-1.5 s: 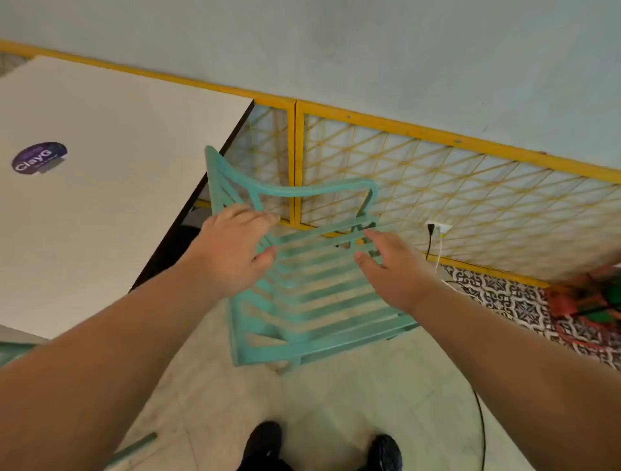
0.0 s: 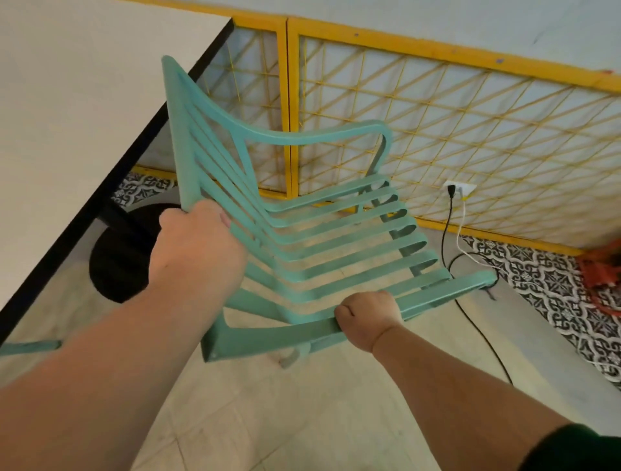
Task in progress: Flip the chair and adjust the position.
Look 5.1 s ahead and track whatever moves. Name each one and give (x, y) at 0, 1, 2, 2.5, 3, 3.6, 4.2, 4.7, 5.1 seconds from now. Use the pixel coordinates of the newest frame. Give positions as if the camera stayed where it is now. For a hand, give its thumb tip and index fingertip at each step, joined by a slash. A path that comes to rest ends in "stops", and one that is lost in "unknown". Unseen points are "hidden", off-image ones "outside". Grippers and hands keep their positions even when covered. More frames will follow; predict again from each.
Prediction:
mint green slatted armchair: (306, 253) (371, 282) (376, 275) (342, 277) (363, 283) (359, 274) (351, 269) (354, 273) (329, 258)
left hand: (216, 229)/(222, 219) (368, 324)/(353, 299) (297, 232)/(258, 235) (306, 238)/(268, 249) (337, 264)/(300, 291) (261, 238)/(211, 250) (235, 227)/(202, 239) (238, 221)/(203, 234) (236, 219)/(204, 231)
right hand: (340, 301)/(355, 321) (441, 306)/(447, 321) (303, 313)/(322, 330) (327, 306)/(355, 338) (389, 321)/(417, 362) (381, 312)/(401, 323) (363, 319)/(408, 352) (361, 317)/(405, 341) (280, 293)/(353, 318)

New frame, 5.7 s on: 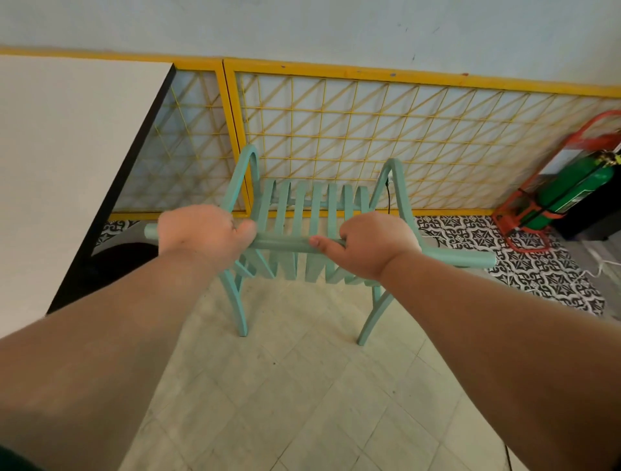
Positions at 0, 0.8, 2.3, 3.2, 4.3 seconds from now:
mint green slatted armchair: (306, 231) (320, 232) (301, 218) (330, 254) (317, 260)
left hand: (244, 219)/(221, 243) (282, 240)/(266, 264) (249, 268)/(235, 277) (341, 299)/(333, 311) (295, 295)/(292, 307)
right hand: (311, 238)/(360, 253) (351, 244)/(393, 246) (266, 233)/(287, 262) (355, 267)/(378, 279) (369, 267)/(390, 271)

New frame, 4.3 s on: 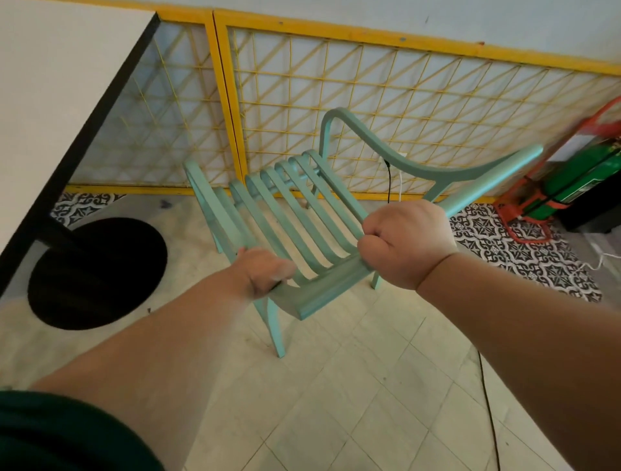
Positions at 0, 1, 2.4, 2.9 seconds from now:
mint green slatted armchair: (310, 233) (334, 226) (350, 240) (362, 230)
left hand: (285, 273)/(281, 285) (285, 277)/(275, 289) (352, 297)/(355, 308) (382, 288)/(386, 298)
right hand: (370, 239)/(393, 246) (446, 190)/(468, 173) (485, 170)/(476, 179) (474, 147)/(473, 134)

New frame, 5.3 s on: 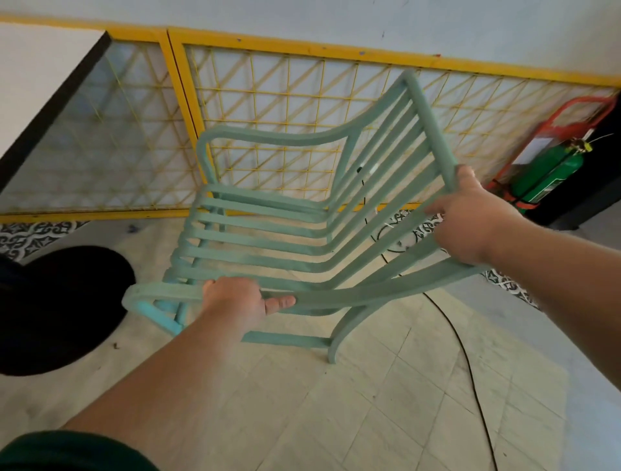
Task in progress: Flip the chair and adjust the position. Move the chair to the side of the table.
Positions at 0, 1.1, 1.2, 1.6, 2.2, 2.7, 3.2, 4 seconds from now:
mint green slatted armchair: (296, 248) (294, 239) (292, 232) stops
left hand: (302, 301)/(252, 311) (297, 280)/(263, 259) (294, 282)/(261, 254) (292, 283)/(263, 257) (241, 265)/(230, 226) (100, 285)/(99, 180) unknown
right hand: (443, 229)/(436, 218) (414, 204)/(413, 179) (398, 219)/(414, 183) (372, 275)/(379, 265) (378, 227)/(380, 196) (418, 251)/(433, 153) unknown

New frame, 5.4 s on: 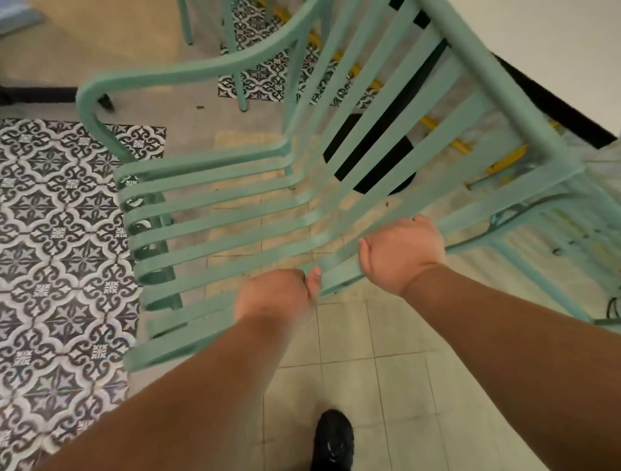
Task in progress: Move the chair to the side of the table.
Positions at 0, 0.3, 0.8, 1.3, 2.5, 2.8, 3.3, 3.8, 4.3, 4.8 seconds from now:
mint green slatted armchair: (296, 204) (293, 202) (295, 198) (279, 198) (275, 183) (277, 190) (278, 193) (284, 203) (272, 207) (277, 200)
left hand: (315, 266)/(294, 296) (315, 264)/(295, 296) (316, 270)/(292, 301) (261, 273)/(235, 295) (229, 259)/(200, 282) (309, 244)/(293, 270) (308, 248)/(291, 279) (304, 264)/(284, 295) (255, 284)/(230, 303) (228, 269)/(206, 285)
right hand: (365, 233)/(388, 260) (364, 230)/(387, 258) (363, 235)/(383, 262) (315, 250)/(331, 270) (431, 93)/(446, 20) (425, 84)/(434, 49) (432, 80)/(440, 28) (453, 114)/(471, 48) (435, 163)/(469, 106) (413, 164)/(450, 117)

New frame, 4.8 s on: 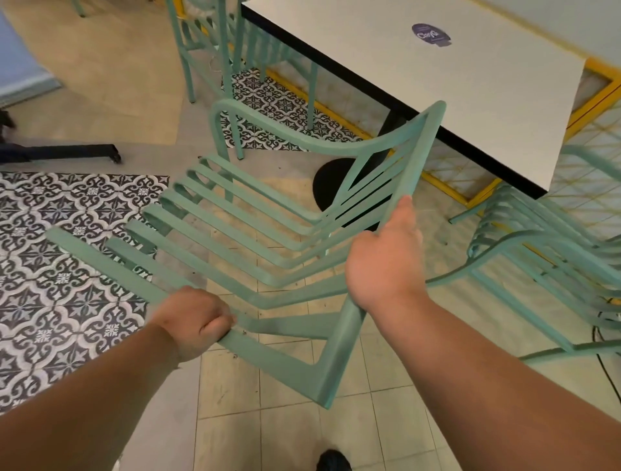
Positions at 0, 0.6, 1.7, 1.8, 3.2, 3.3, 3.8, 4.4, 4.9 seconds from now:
mint green slatted armchair: (272, 253) (264, 265) (281, 250) (277, 256) (277, 249) (276, 248) (277, 227) (294, 225) (282, 219)
left hand: (230, 314)/(210, 328) (400, 380)/(365, 278) (344, 340)/(365, 301) (342, 342)/(362, 306) (213, 357)/(262, 316) (215, 352)/(256, 301) (330, 274)/(334, 261) (338, 258)/(339, 268) (318, 254)/(308, 264)
right hand: (375, 229)/(402, 192) (375, 224)/(395, 186) (379, 171)/(405, 189) (381, 172)/(404, 188) (379, 214)/(398, 243) (381, 211)/(396, 243) (375, 212)/(398, 241) (396, 246)/(427, 225) (378, 249)/(427, 233)

